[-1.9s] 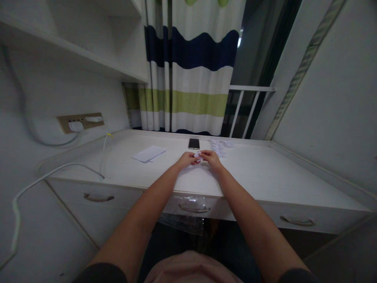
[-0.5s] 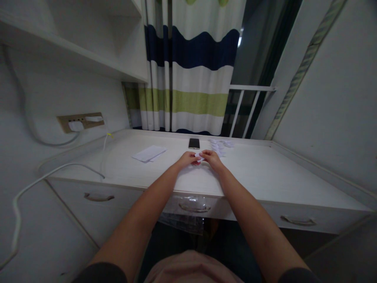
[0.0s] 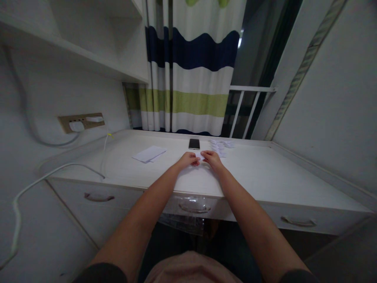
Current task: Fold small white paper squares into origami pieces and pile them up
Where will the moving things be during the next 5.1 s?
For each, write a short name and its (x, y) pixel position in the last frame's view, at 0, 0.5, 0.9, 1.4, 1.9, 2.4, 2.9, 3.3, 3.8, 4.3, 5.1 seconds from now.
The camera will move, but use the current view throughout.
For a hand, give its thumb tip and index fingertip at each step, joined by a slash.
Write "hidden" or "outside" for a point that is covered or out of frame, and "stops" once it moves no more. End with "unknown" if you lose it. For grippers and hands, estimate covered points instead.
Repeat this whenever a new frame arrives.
left hand: (202, 159)/(198, 162) (202, 156)/(199, 160) (200, 157)/(197, 158) (199, 160)/(197, 159) (198, 157)/(197, 158) (198, 156)/(197, 157) (196, 152)/(194, 153) (193, 150)/(192, 150) stops
right hand: (200, 153)/(201, 155) (198, 155)/(199, 156) (198, 156)/(198, 157) (198, 157)/(199, 158) (198, 156)/(198, 158) (198, 155)/(198, 156) (198, 154)/(199, 155) (196, 156)/(199, 156) stops

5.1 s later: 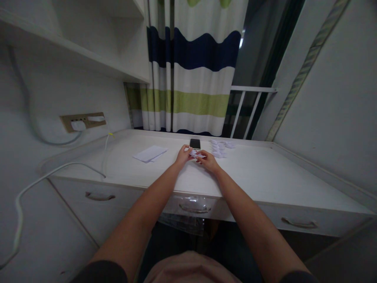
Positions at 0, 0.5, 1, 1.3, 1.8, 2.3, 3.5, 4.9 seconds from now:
left hand: (193, 147)/(190, 149) (191, 147)/(189, 148) (193, 146)/(189, 148) (194, 146)/(190, 148) (193, 146)/(189, 148) (195, 148)/(191, 149) (199, 153)/(197, 151) (194, 146)/(194, 150)

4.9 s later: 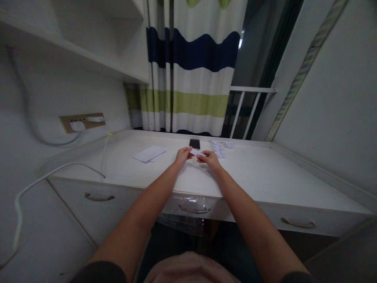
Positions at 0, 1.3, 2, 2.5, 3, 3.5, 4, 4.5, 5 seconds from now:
left hand: (194, 146)/(194, 150) (185, 145)/(187, 151) (184, 145)/(186, 150) (194, 148)/(193, 152) (198, 150)/(197, 152) (199, 152)/(199, 151) (200, 153)/(201, 154) (199, 155)/(201, 152) (200, 158)/(201, 153)

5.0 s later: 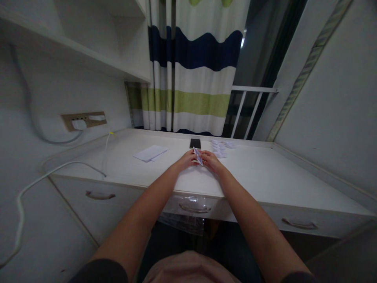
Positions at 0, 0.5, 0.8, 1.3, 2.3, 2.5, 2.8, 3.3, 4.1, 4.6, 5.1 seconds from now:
white origami paper boat: (198, 156) (197, 157) (197, 156) (198, 156) (197, 159) (197, 159) (198, 159) (200, 156) (195, 150) (198, 153) (203, 146)
left hand: (201, 157)/(202, 152) (200, 159)/(202, 153) (200, 158)/(201, 153) (199, 159)/(201, 152) (198, 156)/(198, 155) (199, 156)/(198, 154) (200, 156)/(198, 154) (199, 156)/(200, 152) (195, 153)/(193, 148) (192, 147)/(193, 151) (197, 144)/(197, 148)
right hand: (198, 156)/(201, 156) (198, 156)/(201, 156) (198, 156)/(200, 155) (199, 154)/(201, 154) (198, 157)/(200, 156) (198, 156)/(200, 156) (198, 154)/(200, 156) (200, 151)/(203, 153) (199, 153)/(202, 152) (204, 150)/(205, 152) (210, 144)/(210, 147)

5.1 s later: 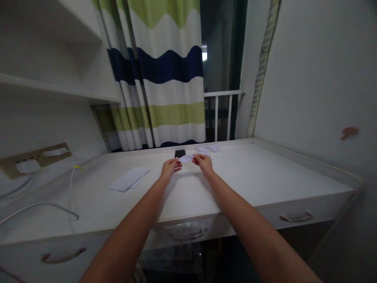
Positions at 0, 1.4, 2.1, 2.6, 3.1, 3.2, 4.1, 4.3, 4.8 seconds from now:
white origami paper boat: (186, 159) (215, 148) (212, 148) (212, 147) hidden hidden hidden hidden hidden
white paper sheet: (130, 178) (130, 178) (130, 178) (130, 178) (130, 178) (130, 178) (135, 174) (134, 176) (133, 169)
left hand: (179, 158)/(180, 162) (207, 145)/(208, 146) (203, 144)/(205, 146) (196, 146)/(199, 146) (185, 160)/(188, 161) (184, 164)/(186, 166) (138, 174)/(136, 171) (137, 178)/(135, 175) (132, 170)/(133, 170)
right hand: (192, 155)/(193, 157) (224, 150)/(223, 152) (222, 148)/(221, 149) (222, 144)/(220, 144) (193, 158)/(193, 160) (190, 163)/(189, 165) (188, 170)/(188, 173) stops

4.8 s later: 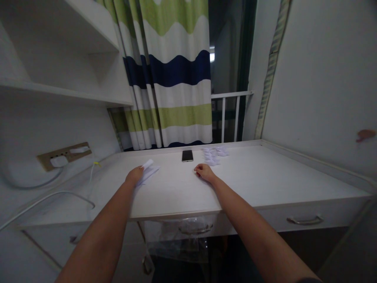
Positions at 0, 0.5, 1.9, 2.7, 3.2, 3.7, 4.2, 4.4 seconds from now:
white paper sheet: (144, 167) (189, 161) (192, 168) (191, 167) (192, 164) (192, 167) stops
left hand: (143, 167)/(144, 167) (185, 156)/(188, 157) (186, 166)/(187, 163) (188, 165)/(185, 159) (191, 166)/(190, 163) (192, 165)/(190, 165) (192, 165)/(188, 168) (193, 166)/(191, 168)
right hand: (195, 170)/(195, 172) (193, 162)/(194, 165) (199, 165)/(197, 163) (198, 164)/(197, 163) (197, 167)/(199, 160) (194, 166)/(195, 165) stops

